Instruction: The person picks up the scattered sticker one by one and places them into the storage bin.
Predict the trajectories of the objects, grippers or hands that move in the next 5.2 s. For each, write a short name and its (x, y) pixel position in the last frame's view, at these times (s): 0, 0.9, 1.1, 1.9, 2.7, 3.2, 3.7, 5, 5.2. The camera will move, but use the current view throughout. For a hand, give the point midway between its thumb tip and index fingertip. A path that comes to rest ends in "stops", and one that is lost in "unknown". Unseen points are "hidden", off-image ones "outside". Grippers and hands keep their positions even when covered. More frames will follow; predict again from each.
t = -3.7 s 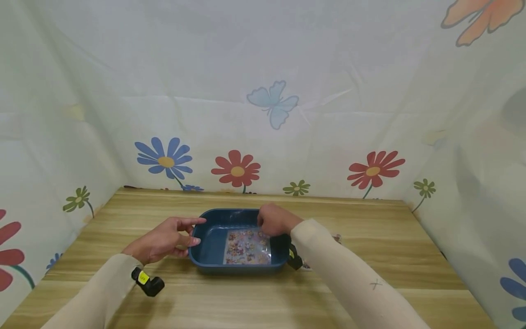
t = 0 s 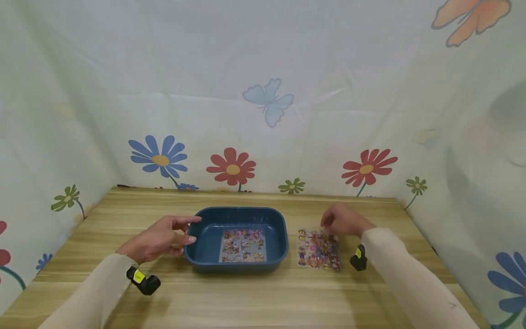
clear cartoon sticker sheet: (318, 249) (320, 248) (320, 248) (320, 246) (322, 243) (325, 240) (326, 237) (320, 231) (317, 231)
right hand: (317, 228) (323, 233) (321, 231) (323, 225) (327, 222) (329, 219) (330, 215) (322, 210) (319, 209)

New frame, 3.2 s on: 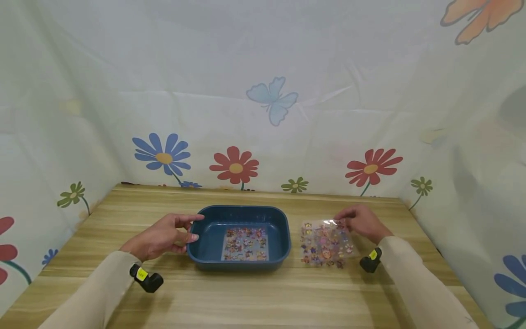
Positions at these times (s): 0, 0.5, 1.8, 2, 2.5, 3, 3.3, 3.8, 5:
clear cartoon sticker sheet: (327, 240) (328, 237) (322, 231) (319, 230) (314, 229) (307, 230) (300, 230) (292, 230) (262, 231)
right hand: (332, 219) (333, 215) (325, 210) (322, 208) (316, 207) (309, 208) (305, 207) (298, 207) (273, 208)

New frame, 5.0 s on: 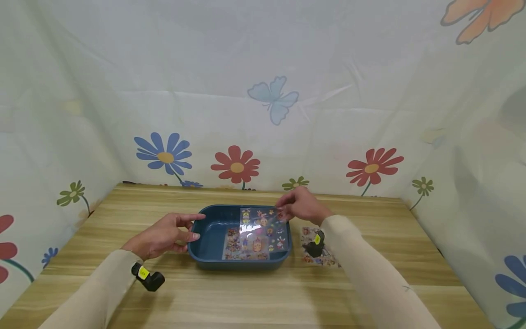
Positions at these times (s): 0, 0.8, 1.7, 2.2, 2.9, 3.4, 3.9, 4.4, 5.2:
clear cartoon sticker sheet: (263, 230) (248, 236) (246, 241) stops
right hand: (274, 208) (259, 212) (257, 220) (257, 220) (261, 217) (261, 215) (267, 210) (277, 207) (305, 211)

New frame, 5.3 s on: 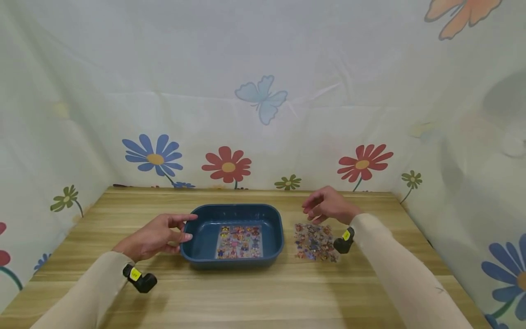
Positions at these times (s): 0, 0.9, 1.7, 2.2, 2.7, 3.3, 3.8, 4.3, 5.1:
clear cartoon sticker sheet: (316, 242) (316, 242) (314, 241) (317, 241) (318, 237) (319, 230) (314, 226) (306, 226) (288, 228)
right hand: (299, 209) (319, 221) (321, 224) (319, 220) (321, 213) (322, 209) (319, 204) (310, 203) (295, 204)

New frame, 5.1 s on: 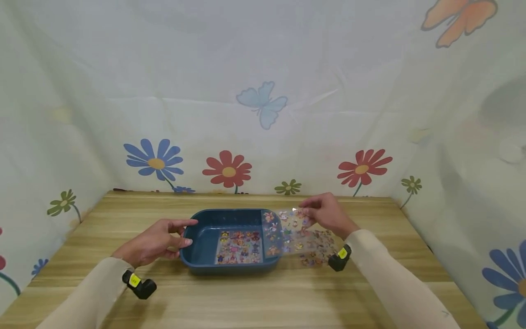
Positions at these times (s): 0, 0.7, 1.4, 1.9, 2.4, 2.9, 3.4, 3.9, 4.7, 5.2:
clear cartoon sticker sheet: (288, 232) (269, 233) (255, 234) (245, 235) (240, 239) (239, 241) (239, 244) stops
right hand: (295, 208) (279, 208) (264, 210) (256, 210) (253, 213) (251, 217) (249, 221) (250, 223) (250, 225) (257, 225)

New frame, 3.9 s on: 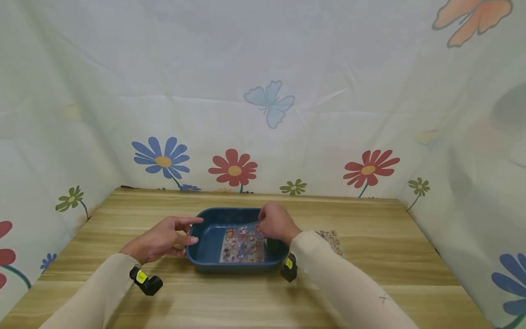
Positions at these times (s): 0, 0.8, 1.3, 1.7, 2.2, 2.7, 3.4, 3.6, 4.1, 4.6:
right hand: (255, 222) (256, 224) (263, 224) (261, 215) (267, 211) (283, 211) (310, 219) (318, 222) (327, 232) (329, 230)

